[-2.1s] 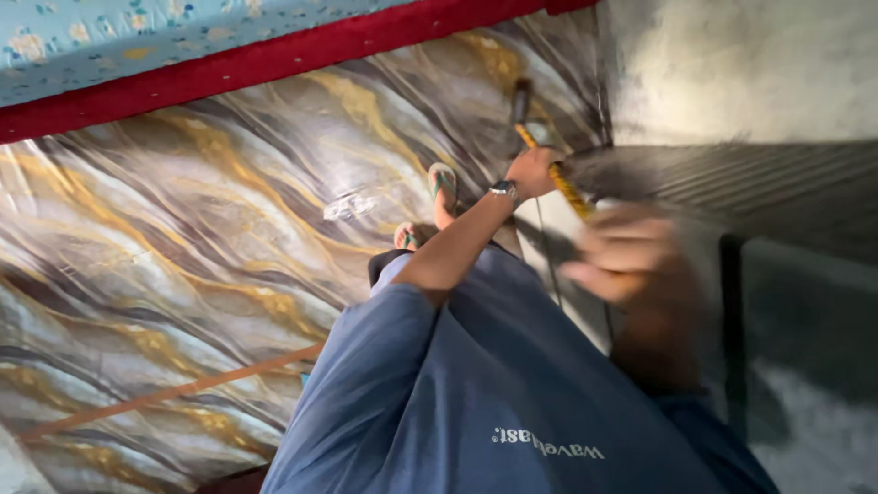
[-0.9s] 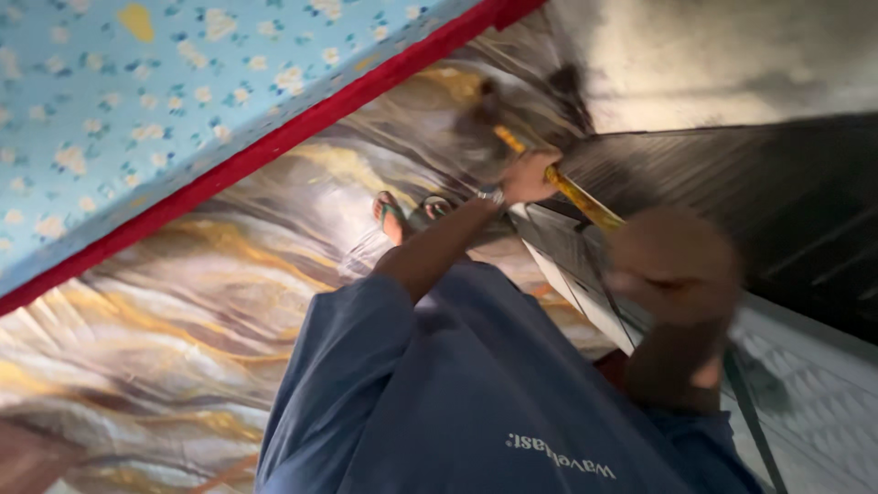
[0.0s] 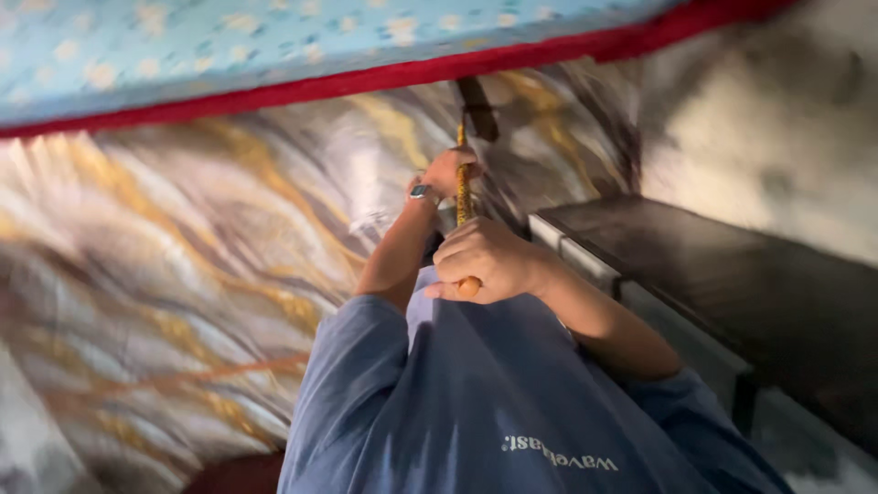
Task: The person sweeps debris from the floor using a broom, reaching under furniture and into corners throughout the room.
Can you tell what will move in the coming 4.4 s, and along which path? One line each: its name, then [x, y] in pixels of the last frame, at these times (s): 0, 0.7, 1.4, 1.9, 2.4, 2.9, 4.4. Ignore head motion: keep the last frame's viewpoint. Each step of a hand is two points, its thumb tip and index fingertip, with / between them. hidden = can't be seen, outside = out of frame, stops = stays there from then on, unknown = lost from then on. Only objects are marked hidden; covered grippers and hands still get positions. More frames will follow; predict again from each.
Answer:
broom with yellow patterned handle and black head: [464, 176] [391, 177] [627, 209] [604, 162] [449, 190] [574, 208] [398, 242]
left hand: [478, 176]/[472, 171] [409, 181]/[405, 169] [603, 216]/[615, 212] [595, 166]/[592, 158] [451, 179]/[446, 176] [552, 208]/[559, 187] [406, 218]/[400, 217]
right hand: [428, 294]/[472, 273] [491, 253]/[502, 252] [580, 272]/[606, 286] [551, 231]/[579, 238] [467, 298]/[509, 274] [739, 327]/[734, 326] [457, 327]/[473, 323]

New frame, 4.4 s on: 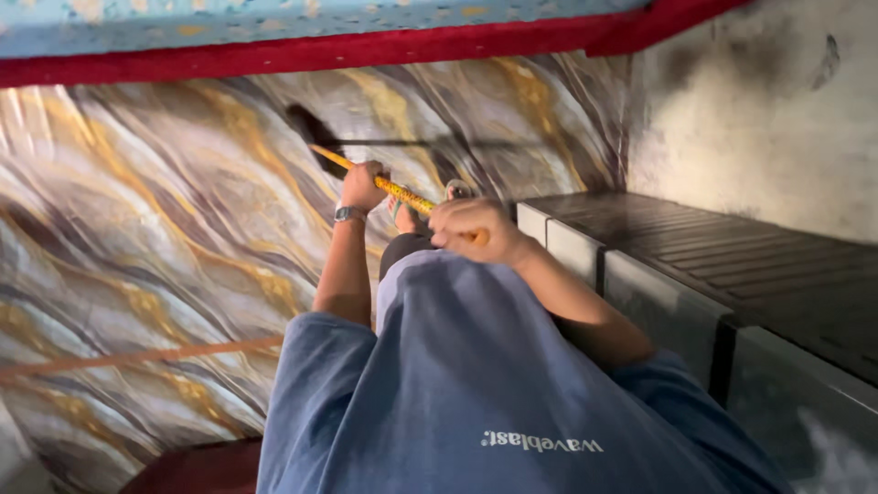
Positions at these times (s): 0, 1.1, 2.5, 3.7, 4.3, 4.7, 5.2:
broom with yellow patterned handle and black head: [383, 184] [255, 171] [470, 304] [369, 310] [446, 268] [299, 247] [381, 264]
left hand: [392, 177]/[386, 176] [309, 152]/[301, 156] [444, 270]/[449, 267] [348, 273]/[348, 277] [429, 231]/[432, 233] [286, 198]/[298, 203] [381, 230]/[395, 228]
right hand: [436, 242]/[453, 241] [196, 253]/[218, 235] [447, 344]/[409, 318] [387, 357]/[368, 337] [404, 322]/[385, 304] [329, 277]/[290, 259] [346, 286]/[308, 266]

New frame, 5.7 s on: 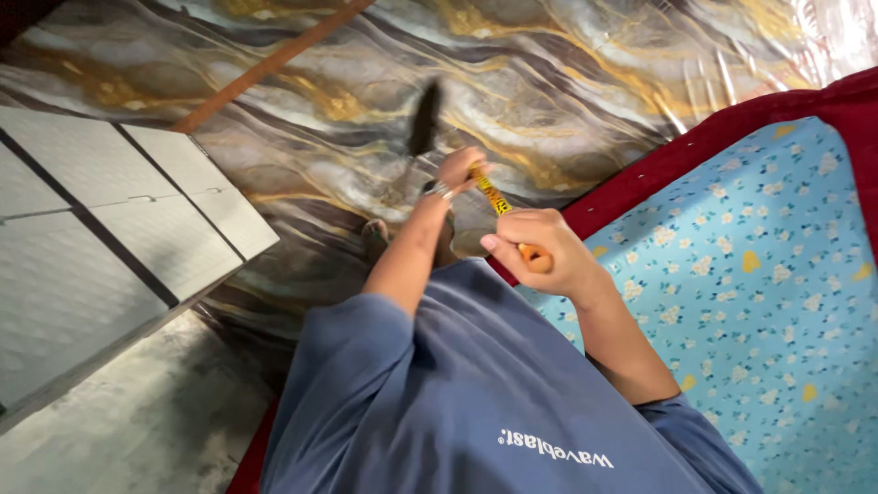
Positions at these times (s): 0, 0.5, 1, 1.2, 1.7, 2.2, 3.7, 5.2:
broom with yellow patterned handle and black head: [477, 174] [422, 190] [274, 121] [316, 56] outside [343, 53] [491, 57] [570, 223]
left hand: [490, 168]/[475, 168] [443, 180]/[429, 186] [316, 130]/[300, 140] [355, 93]/[347, 76] [480, 51]/[470, 42] [374, 108]/[362, 103] [501, 112]/[500, 101] [537, 241]/[526, 225]
right hand: [485, 241]/[519, 250] [482, 318]/[519, 291] [275, 127]/[295, 125] [322, 56]/[335, 60] outside/[429, 2] outside/[438, 6] [410, 41]/[445, 67] [649, 269]/[625, 313]

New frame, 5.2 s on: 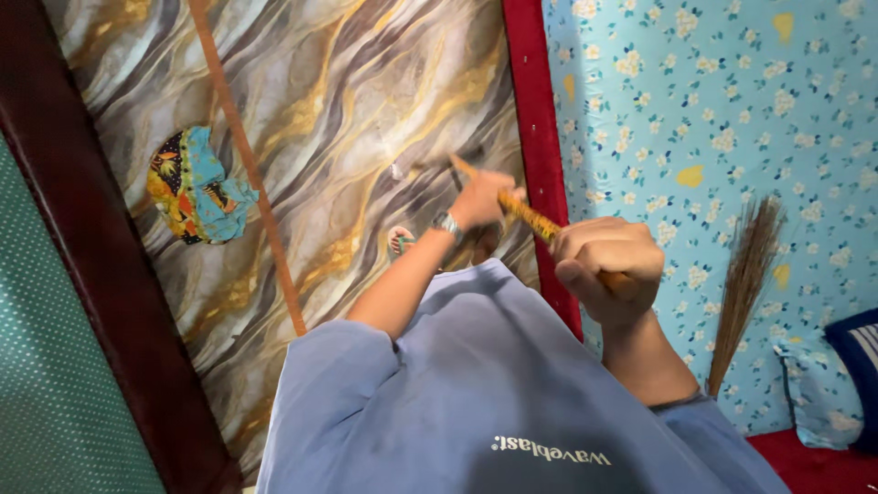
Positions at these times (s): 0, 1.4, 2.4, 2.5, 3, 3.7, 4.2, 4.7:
broom with yellow patterned handle and black head: [505, 199] [540, 156] [532, 118] [520, 86] [569, 107] [494, 63] [556, 142] [485, 75]
left hand: [517, 193]/[498, 196] [525, 167]/[523, 161] [521, 143]/[528, 137] [515, 109]/[519, 103] [556, 135]/[551, 137] [494, 83]/[489, 75] [560, 160]/[542, 163] [492, 93]/[487, 87]
right hand: [554, 258]/[588, 281] [570, 211]/[597, 222] [544, 121]/[573, 142] [523, 126]/[558, 141] [648, 117]/[670, 152] [507, 112]/[530, 128] [599, 108]/[606, 139] [486, 117]/[515, 132]

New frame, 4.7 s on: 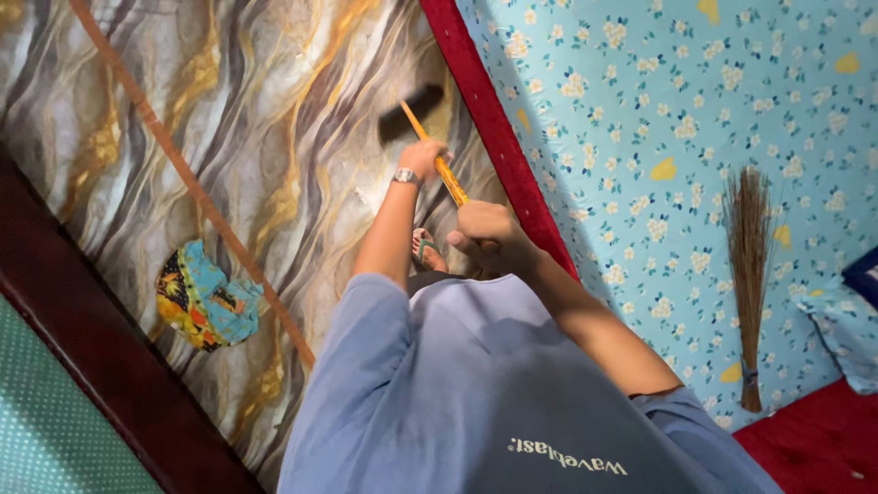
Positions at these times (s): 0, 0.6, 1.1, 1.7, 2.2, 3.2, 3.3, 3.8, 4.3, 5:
broom with yellow patterned handle and black head: [440, 165] [529, 219] [460, 156] [508, 214] [408, 159] [313, 342] [315, 362] [327, 284] [321, 282] [311, 390]
left hand: [452, 159]/[447, 154] [531, 222]/[529, 218] [466, 154]/[464, 147] [516, 213]/[512, 212] [432, 157]/[419, 158] [356, 288]/[342, 292] [350, 312]/[341, 314] [352, 250]/[345, 249] [336, 220]/[346, 238] [321, 330]/[322, 333]
right hand: [450, 241]/[480, 241] [555, 227]/[563, 237] [465, 239]/[504, 237] [522, 251]/[567, 254] [404, 236]/[436, 234] [289, 411]/[323, 358] [300, 400]/[325, 352] [326, 311]/[336, 282] [369, 353]/[357, 302] [318, 465]/[314, 437]

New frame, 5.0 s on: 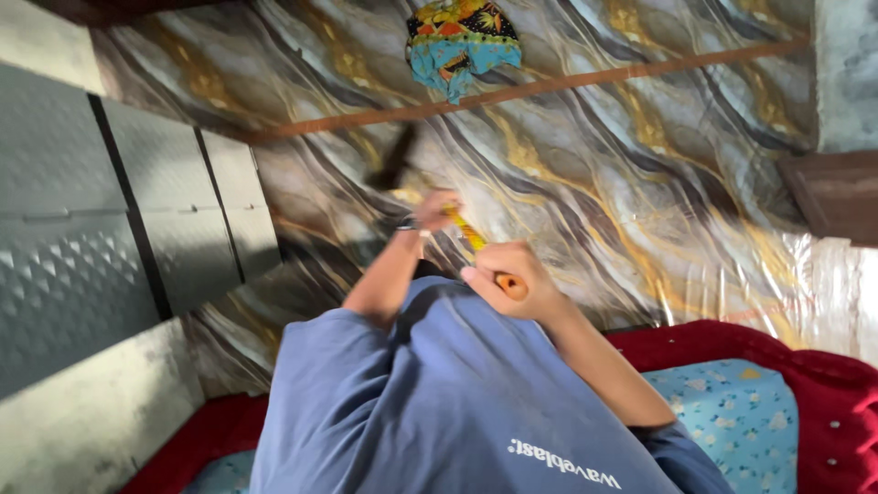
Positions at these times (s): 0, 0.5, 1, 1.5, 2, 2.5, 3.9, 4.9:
broom with yellow patterned handle and black head: [453, 214] [445, 197] [298, 177] [419, 165] [336, 175] [470, 169] [342, 196] [540, 228]
left hand: [463, 205]/[460, 205] [469, 210]/[462, 207] [330, 177]/[326, 180] [445, 185]/[445, 183] [361, 190]/[358, 187] [496, 188]/[493, 185] [371, 214]/[365, 197] [525, 233]/[512, 226]
right hand: [463, 272]/[497, 283] [425, 273]/[471, 276] [307, 230]/[341, 224] [360, 215]/[397, 220] [359, 216]/[394, 216] [412, 205]/[446, 220] [355, 265]/[402, 253] [592, 343]/[618, 341]

